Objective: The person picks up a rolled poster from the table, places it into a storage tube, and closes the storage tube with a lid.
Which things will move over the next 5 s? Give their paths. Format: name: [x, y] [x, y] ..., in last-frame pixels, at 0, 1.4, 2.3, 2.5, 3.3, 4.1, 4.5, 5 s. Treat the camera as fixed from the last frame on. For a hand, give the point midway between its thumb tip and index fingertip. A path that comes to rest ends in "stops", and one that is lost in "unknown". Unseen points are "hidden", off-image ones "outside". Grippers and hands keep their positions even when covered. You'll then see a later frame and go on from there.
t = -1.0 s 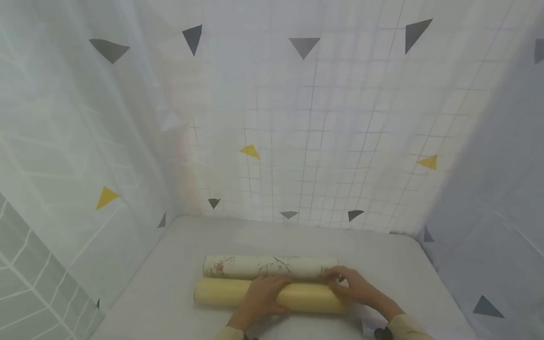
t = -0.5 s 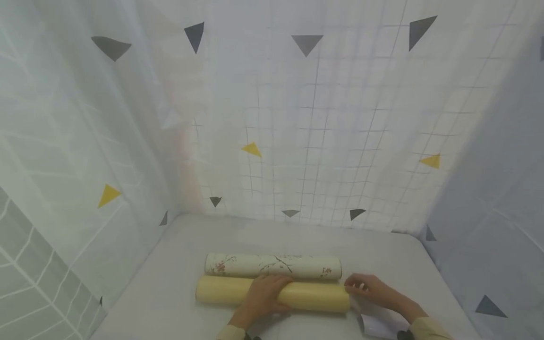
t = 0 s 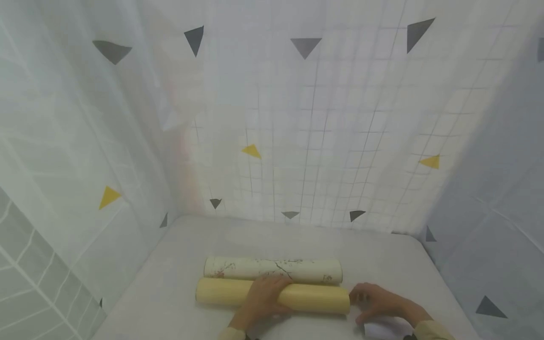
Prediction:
rolled white poster: [386, 330] [393, 309] [412, 307] [413, 308] [408, 306] [395, 304] [390, 301] [377, 299]
right hand: [360, 310] [357, 295] [349, 289] [348, 289] [348, 290] [358, 299] [351, 295] [362, 298]

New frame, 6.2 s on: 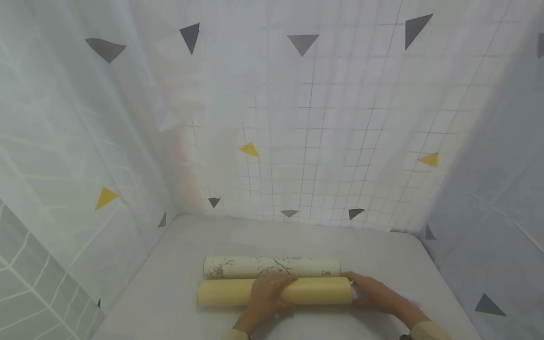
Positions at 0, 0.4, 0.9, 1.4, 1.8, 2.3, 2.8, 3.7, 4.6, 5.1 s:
right hand: [350, 293] [363, 297] [357, 290] [355, 288] [363, 294] [356, 289] [362, 294] [352, 288] [345, 289] [345, 290]

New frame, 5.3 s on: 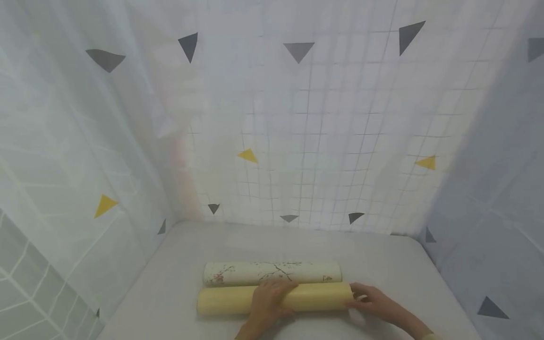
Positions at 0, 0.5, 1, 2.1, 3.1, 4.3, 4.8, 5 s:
round gold lid: hidden hidden hidden [394, 336] [384, 311] [371, 299] [360, 296] [357, 297]
right hand: [350, 298] [380, 322] [402, 337] [397, 330] [384, 317] [370, 301] [359, 287] [356, 286]

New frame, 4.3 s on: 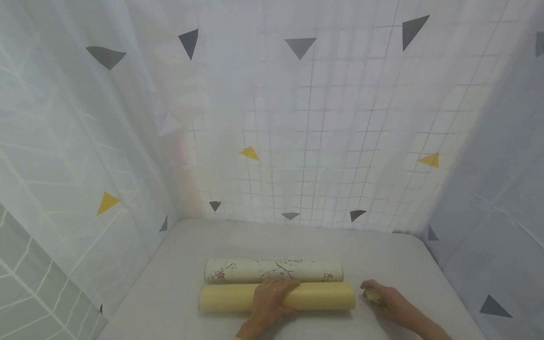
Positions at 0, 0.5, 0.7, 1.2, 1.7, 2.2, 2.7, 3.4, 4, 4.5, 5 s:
round gold lid: [372, 297] [361, 294] [358, 295] hidden hidden hidden hidden hidden hidden hidden hidden
right hand: [372, 299] [360, 285] [357, 284] [353, 277] [351, 277] [348, 278] [346, 273] [344, 275] [344, 273] [346, 274] [345, 282]

